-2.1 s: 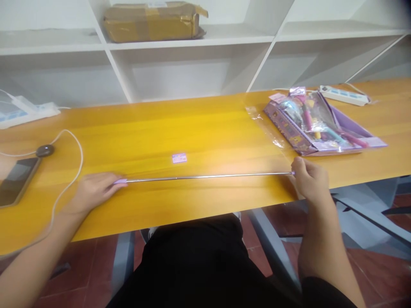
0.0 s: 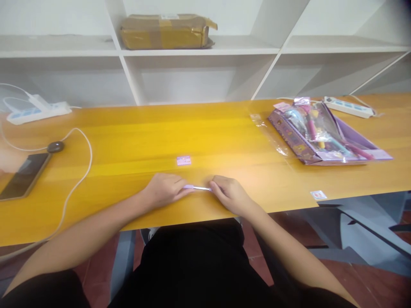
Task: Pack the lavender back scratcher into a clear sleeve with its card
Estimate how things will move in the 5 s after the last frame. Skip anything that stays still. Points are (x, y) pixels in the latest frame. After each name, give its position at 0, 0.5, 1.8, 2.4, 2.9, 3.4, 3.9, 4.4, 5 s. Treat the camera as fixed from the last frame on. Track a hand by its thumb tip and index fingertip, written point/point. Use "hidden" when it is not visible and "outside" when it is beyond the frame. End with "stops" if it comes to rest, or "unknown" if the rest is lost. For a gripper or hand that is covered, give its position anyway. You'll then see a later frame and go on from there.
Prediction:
lavender telescopic back scratcher: (197, 187) (198, 188) (200, 182) (210, 186) (212, 180) (214, 179) (215, 179) (213, 184) (209, 183)
left hand: (194, 190)/(180, 189) (193, 190)/(180, 188) (178, 182)/(165, 180) (135, 179)/(124, 177) (136, 173)/(124, 174) (138, 174)/(130, 173) (138, 174)/(132, 172) (144, 179)/(139, 176) (176, 185)/(169, 182)
right hand: (210, 182)/(216, 194) (210, 182)/(216, 194) (228, 181)/(231, 191) (294, 195)/(296, 203) (300, 182)/(299, 193) (293, 180)/(286, 185) (293, 179)/(293, 188) (284, 178)/(293, 193) (248, 173)/(257, 188)

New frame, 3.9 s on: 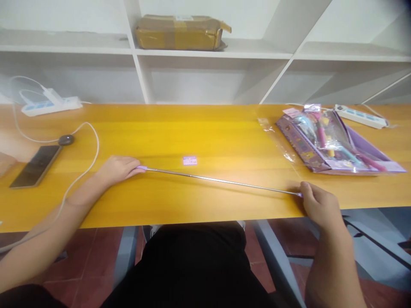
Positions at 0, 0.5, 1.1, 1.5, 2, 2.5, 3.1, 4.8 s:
lavender telescopic back scratcher: (220, 181) (218, 185) (215, 184) (204, 191) (202, 187) (202, 187) (201, 189) (213, 187)
left hand: (144, 171)/(138, 168) (150, 176)/(144, 172) (182, 184)/(174, 180) (201, 193)/(193, 190) (198, 190)/(188, 188) stops
right hand: (300, 185)/(298, 194) (291, 183)/(299, 200) (255, 176)/(262, 192) (219, 180)/(226, 194) (218, 180)/(225, 193) (217, 182)/(225, 193) (214, 183)/(221, 195) (302, 187)/(301, 201)

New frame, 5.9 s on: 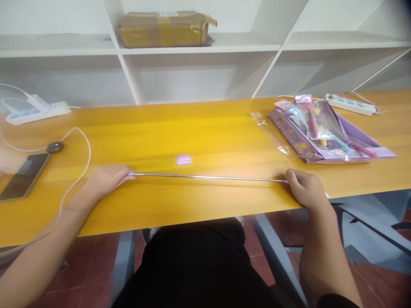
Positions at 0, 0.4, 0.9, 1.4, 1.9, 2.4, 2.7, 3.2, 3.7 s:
lavender telescopic back scratcher: (208, 177) (209, 177) (211, 181) (205, 173) (200, 175) (199, 182) (192, 181) (187, 160) (184, 153)
clear plastic sleeve: (270, 133) (270, 133) (270, 133) (270, 133) (270, 133) (270, 133) (270, 133) (265, 132) (257, 135)
left hand: (133, 177)/(130, 175) (132, 178)/(133, 174) (134, 181)/(138, 175) (145, 179)/(148, 172) (158, 180)/(160, 173) (187, 187)/(186, 182) (190, 187)/(186, 183) (180, 168)/(182, 165) (181, 167)/(184, 170)

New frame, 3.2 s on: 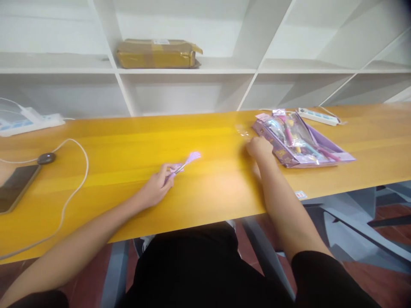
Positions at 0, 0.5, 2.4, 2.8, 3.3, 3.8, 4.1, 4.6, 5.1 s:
lavender telescopic back scratcher: (180, 169) (177, 162) (201, 137) (196, 149) (198, 151) (184, 161) (187, 169) (191, 168) (193, 172)
clear plastic sleeve: (250, 142) (243, 145) (159, 165) (169, 177) (151, 197) (160, 222) (159, 222) (162, 223) (166, 223)
left hand: (174, 177)/(175, 174) (174, 176)/(178, 179) (164, 170)/(157, 178) (162, 174)/(150, 178) (168, 173)/(175, 168) (173, 174)/(170, 178) (171, 172)/(168, 179) (174, 176)/(170, 182) (178, 187)/(174, 187)
right hand: (247, 143)/(252, 142) (239, 136)/(238, 137) (199, 140)/(194, 145) (183, 158)/(185, 153) (181, 159)/(187, 159) (177, 171)/(181, 169) (187, 165)/(202, 171) (190, 165)/(206, 170) (188, 171)/(209, 171)

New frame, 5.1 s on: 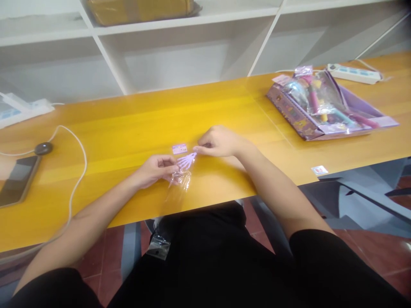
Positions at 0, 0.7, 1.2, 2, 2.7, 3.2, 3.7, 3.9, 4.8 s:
lavender telescopic back scratcher: (196, 152) (199, 152) (191, 142) (189, 142) (192, 151) (201, 155) (199, 160) stops
clear plastic sleeve: (170, 206) (170, 210) (167, 197) (163, 204) (162, 207) (158, 206) (150, 203) (147, 206) (153, 210)
left hand: (180, 169)/(177, 169) (182, 171)/(179, 169) (183, 169)/(180, 152) (180, 164)/(181, 164) (180, 162)/(181, 168) (180, 162)/(176, 169) (182, 165)/(179, 169) (183, 166)/(180, 169) (180, 162)/(180, 163)
right hand: (191, 151)/(215, 149) (194, 147)/(213, 147) (182, 149)/(197, 154) (179, 149)/(190, 156) (189, 161)/(198, 159) (195, 157)/(216, 159) unknown

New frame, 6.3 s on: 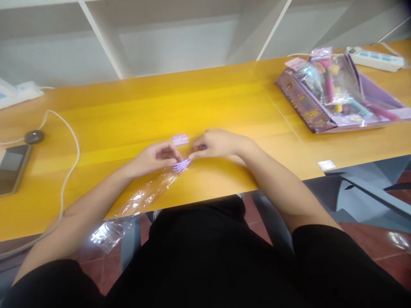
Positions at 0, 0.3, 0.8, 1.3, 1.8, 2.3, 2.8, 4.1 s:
lavender telescopic back scratcher: (193, 157) (193, 156) (193, 158) (194, 154) (194, 152) (190, 156) (193, 158) (180, 161)
clear plastic sleeve: (139, 200) (143, 198) (143, 200) (147, 193) (148, 192) (143, 200) (147, 196) (146, 194)
left hand: (179, 163)/(177, 158) (178, 165)/(177, 161) (180, 163)/(176, 161) (182, 161)/(177, 160) (181, 159)/(176, 157) (182, 160)/(178, 156) (183, 161)/(178, 156) (180, 154)/(176, 153)
right hand: (188, 158)/(203, 156) (188, 157)/(203, 156) (188, 160)/(209, 157) (190, 158)/(212, 151) (189, 156)/(212, 148) (184, 160)/(208, 153) (187, 160)/(210, 156) (188, 138)/(192, 143)

